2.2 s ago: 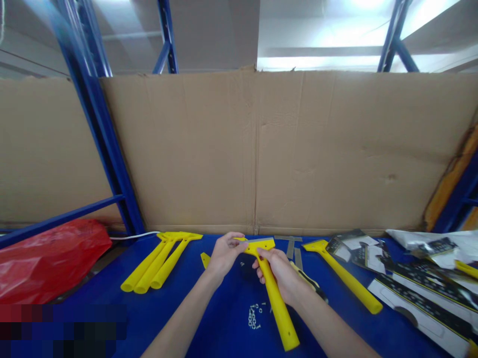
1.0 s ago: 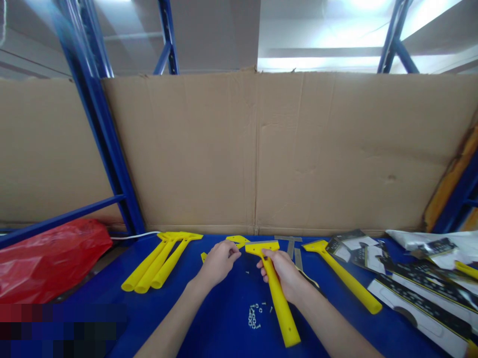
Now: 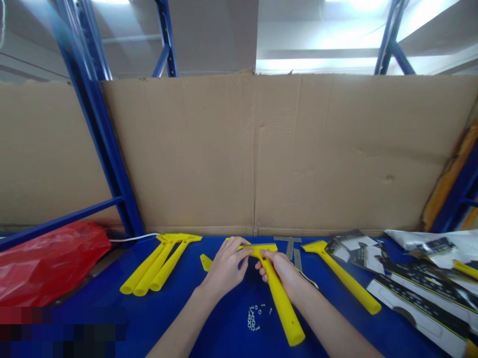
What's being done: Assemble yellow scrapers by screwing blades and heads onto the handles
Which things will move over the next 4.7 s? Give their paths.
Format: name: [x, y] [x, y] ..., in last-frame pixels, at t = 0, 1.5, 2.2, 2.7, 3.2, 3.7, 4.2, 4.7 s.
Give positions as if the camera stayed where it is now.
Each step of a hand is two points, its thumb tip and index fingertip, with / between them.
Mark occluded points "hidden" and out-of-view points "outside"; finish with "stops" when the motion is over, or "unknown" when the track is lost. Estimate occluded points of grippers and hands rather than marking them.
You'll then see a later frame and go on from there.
yellow scraper with blade: [273, 280] [261, 235] [233, 223] [232, 224] [242, 223] [243, 222] [241, 222] [238, 222]
small metal screw: hidden hidden hidden [250, 260] [251, 253] [250, 255] [250, 255] [250, 249]
left hand: [245, 255]/[255, 253] [242, 251]/[247, 251] [245, 249]/[241, 247] [245, 249]/[242, 248] [252, 257]/[252, 256] [253, 259]/[254, 257] [254, 258]/[253, 258] [254, 253]/[252, 253]
right hand: [261, 251]/[255, 254] [268, 243]/[256, 249] [250, 271]/[246, 270] [251, 260]/[248, 263] [253, 250]/[250, 254] [252, 253]/[248, 257] [251, 253]/[250, 260] [254, 245]/[259, 257]

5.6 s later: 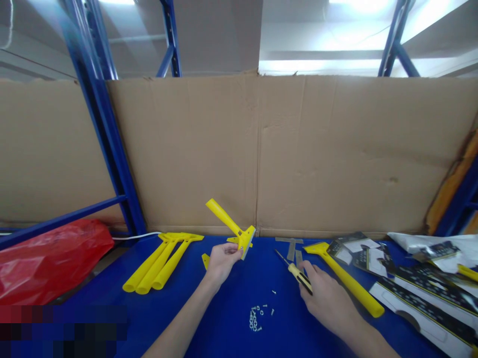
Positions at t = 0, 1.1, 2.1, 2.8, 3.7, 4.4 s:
yellow and black screwdriver: [298, 275] [284, 272] stops
right hand: [306, 282]/[298, 272] [290, 275]/[280, 266] [300, 280]/[291, 264] [292, 276]/[291, 252] [292, 268]/[290, 256] [295, 262]/[288, 262]

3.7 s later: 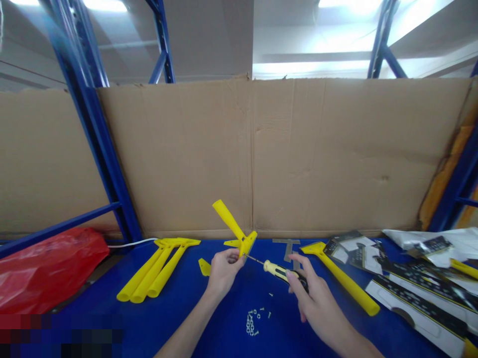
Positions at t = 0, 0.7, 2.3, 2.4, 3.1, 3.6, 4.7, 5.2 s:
right hand: [289, 270]/[287, 257] [291, 264]/[285, 264] [293, 261]/[291, 253] [291, 266]/[294, 250] [285, 276]/[289, 269] [286, 270]/[288, 272] [289, 270]/[296, 257] [289, 272]/[292, 260]

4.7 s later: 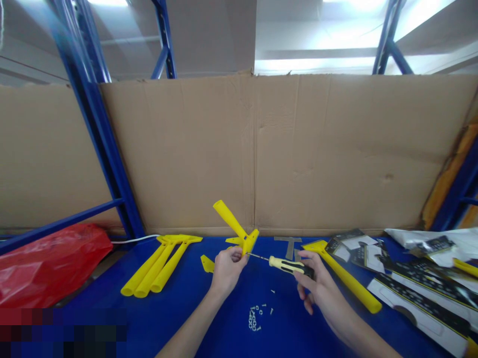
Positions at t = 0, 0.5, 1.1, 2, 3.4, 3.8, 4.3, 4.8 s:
right hand: [291, 267]/[297, 255] [291, 270]/[294, 258] [293, 260]/[292, 264] [295, 257]/[294, 260] [294, 259]/[294, 254] [292, 266]/[294, 257] [291, 273]/[291, 258] [289, 266]/[289, 264]

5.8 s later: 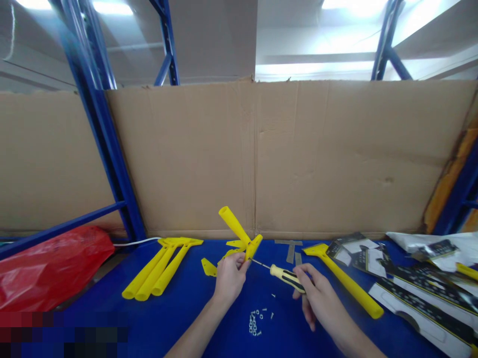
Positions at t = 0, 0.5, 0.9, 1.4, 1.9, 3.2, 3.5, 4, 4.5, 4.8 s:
yellow scraper with blade: [239, 230] [241, 229] [244, 227] [242, 230] [243, 232] [284, 258] [289, 264] [286, 277] [292, 263] [291, 260]
left hand: [247, 260]/[248, 267] [247, 259]/[249, 266] [248, 261]/[248, 269] [246, 259]/[248, 267] [246, 258]/[250, 264] [248, 255]/[250, 253] [250, 257]/[252, 253] [251, 261]/[255, 256] [264, 269]/[260, 271] [260, 313]/[256, 313]
right hand: [292, 266]/[289, 271] [289, 277]/[290, 276] [291, 268]/[292, 278] [285, 279]/[290, 271] [291, 269]/[295, 281] [298, 280]/[292, 270] [298, 271]/[292, 271] [284, 283]/[280, 268] [300, 272]/[291, 258] [298, 269]/[291, 255]

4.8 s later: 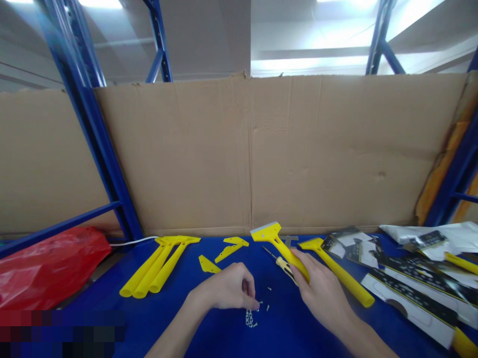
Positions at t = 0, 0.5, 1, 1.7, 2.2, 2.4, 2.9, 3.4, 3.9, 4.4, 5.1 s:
yellow scraper with blade: [288, 255] [283, 263] [281, 264] [281, 268] [280, 268] [280, 269] [280, 268] [278, 267] [275, 269] stops
small metal nut: hidden hidden hidden hidden hidden hidden [261, 275] [253, 254] [254, 254] [251, 253] [253, 250]
left hand: [257, 306]/[253, 306] [248, 313]/[250, 316] [249, 313]/[253, 308] [251, 300]/[250, 299] [254, 303]/[257, 304] [253, 308]/[259, 310] [261, 274]/[260, 277] [251, 252]/[252, 256] [253, 252]/[253, 254] [255, 255]/[248, 249] [251, 249]/[254, 251]
right hand: [294, 263]/[287, 250] [290, 271]/[281, 258] [289, 273]/[280, 260] [289, 275]/[279, 261] [288, 275]/[278, 262] [289, 276]/[279, 263] [289, 275]/[280, 262] [294, 273]/[281, 262] [293, 272]/[277, 264] [291, 277]/[274, 266] [289, 276]/[275, 265]

